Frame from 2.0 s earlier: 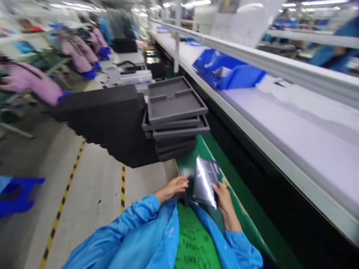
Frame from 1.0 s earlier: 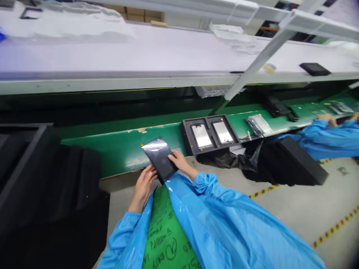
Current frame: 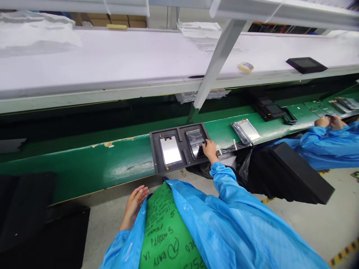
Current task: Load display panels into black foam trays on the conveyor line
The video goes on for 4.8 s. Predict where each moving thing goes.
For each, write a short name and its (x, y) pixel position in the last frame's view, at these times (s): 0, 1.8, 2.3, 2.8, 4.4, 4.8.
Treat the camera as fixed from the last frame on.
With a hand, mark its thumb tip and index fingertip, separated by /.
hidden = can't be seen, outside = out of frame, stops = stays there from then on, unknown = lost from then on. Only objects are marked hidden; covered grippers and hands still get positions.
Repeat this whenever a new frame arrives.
black display panel: (11, 146) (11, 146) (23, 131) (46, 139) (171, 149) (170, 148)
right hand: (202, 144)/(206, 139) (33, 146)/(33, 143) (32, 140)/(32, 133) (57, 140)/(61, 139) (178, 153)/(178, 153) (177, 152)/(177, 151)

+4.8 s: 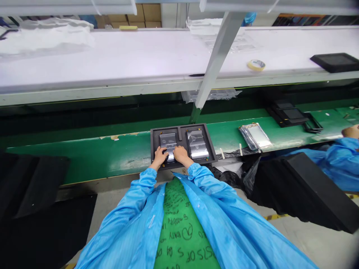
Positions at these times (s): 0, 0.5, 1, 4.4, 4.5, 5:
left hand: (168, 153)/(168, 149) (50, 178)/(38, 173) unknown
right hand: (174, 151)/(175, 150) (162, 171)/(161, 166) (132, 194)/(132, 188) (273, 151)/(266, 145) (273, 150)/(265, 145) (269, 149)/(260, 145)

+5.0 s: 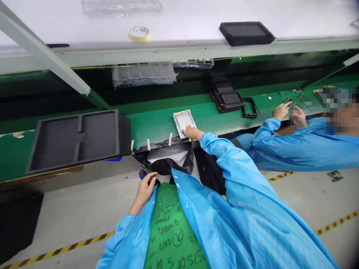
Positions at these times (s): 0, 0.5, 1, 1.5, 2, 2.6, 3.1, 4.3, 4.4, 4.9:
clear touchscreen glass panel: (185, 123) (185, 123) (185, 123) (185, 123) (186, 125) (165, 161) (148, 178) (123, 211) (119, 207) (75, 205)
clear protective film: hidden hidden hidden hidden hidden hidden (146, 182) (136, 204) (135, 213) (161, 181)
left hand: (155, 177)/(157, 174) (158, 176)/(161, 173) (161, 171)/(160, 170) (168, 184)/(165, 184) (173, 152)/(175, 151) (160, 163)/(167, 158) (138, 183)/(150, 177) (118, 229)/(123, 219) (115, 224)/(122, 211) (80, 208)/(86, 205)
right hand: (188, 133)/(183, 130) (184, 135)/(182, 128) (182, 134)/(183, 129) (180, 134)/(184, 124) (190, 138)/(190, 130) (166, 189)/(162, 176) (143, 193)/(146, 192) (143, 218)/(141, 203) (144, 224)/(139, 208) (168, 178)/(168, 178)

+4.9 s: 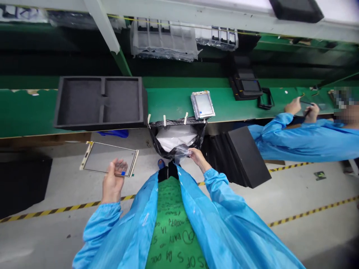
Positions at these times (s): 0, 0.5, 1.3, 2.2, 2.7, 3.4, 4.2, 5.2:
clear touchscreen glass panel: (110, 159) (142, 173) (185, 138) outside stops
clear touchscreen glass panel: (203, 105) (203, 105) (203, 105) (203, 105) (203, 105) (204, 104) (191, 132) (187, 135)
clear protective film: (181, 152) (170, 136) hidden hidden hidden hidden hidden hidden
left hand: (115, 161)/(120, 160) (143, 173)/(145, 174) (184, 144)/(185, 142) (208, 136)/(201, 137) (200, 134)/(196, 136) (189, 140)/(187, 140) (192, 124)/(193, 125) (183, 138)/(188, 135)
right hand: (188, 150)/(188, 151) (167, 134)/(170, 132) (196, 143)/(197, 134) outside (217, 102)/(211, 94) (207, 116)/(202, 109) (204, 128)/(201, 121) (188, 160)/(185, 151)

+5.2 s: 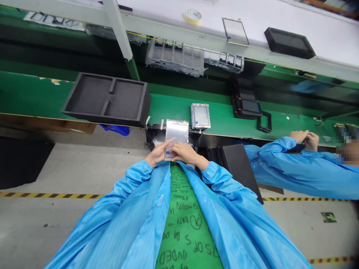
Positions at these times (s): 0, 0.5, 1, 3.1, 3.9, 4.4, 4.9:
clear touchscreen glass panel: (177, 139) (177, 148) (173, 149) (155, 148) (252, 25) (240, 27) (238, 30)
clear protective film: (177, 139) (177, 145) (195, 132) (181, 141) hidden hidden hidden
left hand: (170, 141)/(177, 138) (173, 158)/(176, 143) (169, 156)/(172, 148) (158, 147)/(158, 149) (190, 133)/(189, 134) (187, 134)/(185, 136) (186, 136)/(184, 137)
right hand: (170, 162)/(170, 153) (178, 141)/(180, 143) (201, 127)/(200, 126) (181, 139)/(180, 140) (261, 34)/(261, 30) (248, 30)/(249, 33) (214, 102)/(210, 95)

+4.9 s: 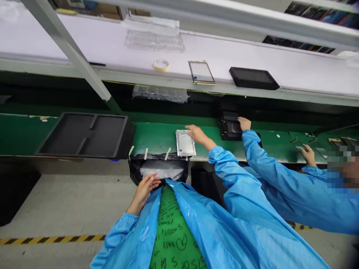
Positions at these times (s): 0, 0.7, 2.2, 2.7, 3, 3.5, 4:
clear touchscreen glass panel: (186, 143) (186, 143) (183, 142) (177, 149) (169, 158) (153, 183) (145, 190)
left hand: (155, 177)/(157, 175) (150, 186)/(151, 183) (173, 151)/(173, 151) (172, 145)/(178, 147) (163, 157)/(173, 160) (141, 201)/(150, 179) (131, 205)/(141, 190)
right hand: (189, 132)/(186, 126) (186, 155)/(180, 148) (180, 154)/(176, 148) (177, 162)/(173, 157) (165, 182)/(164, 175) (166, 162)/(169, 164) (156, 172)/(158, 171)

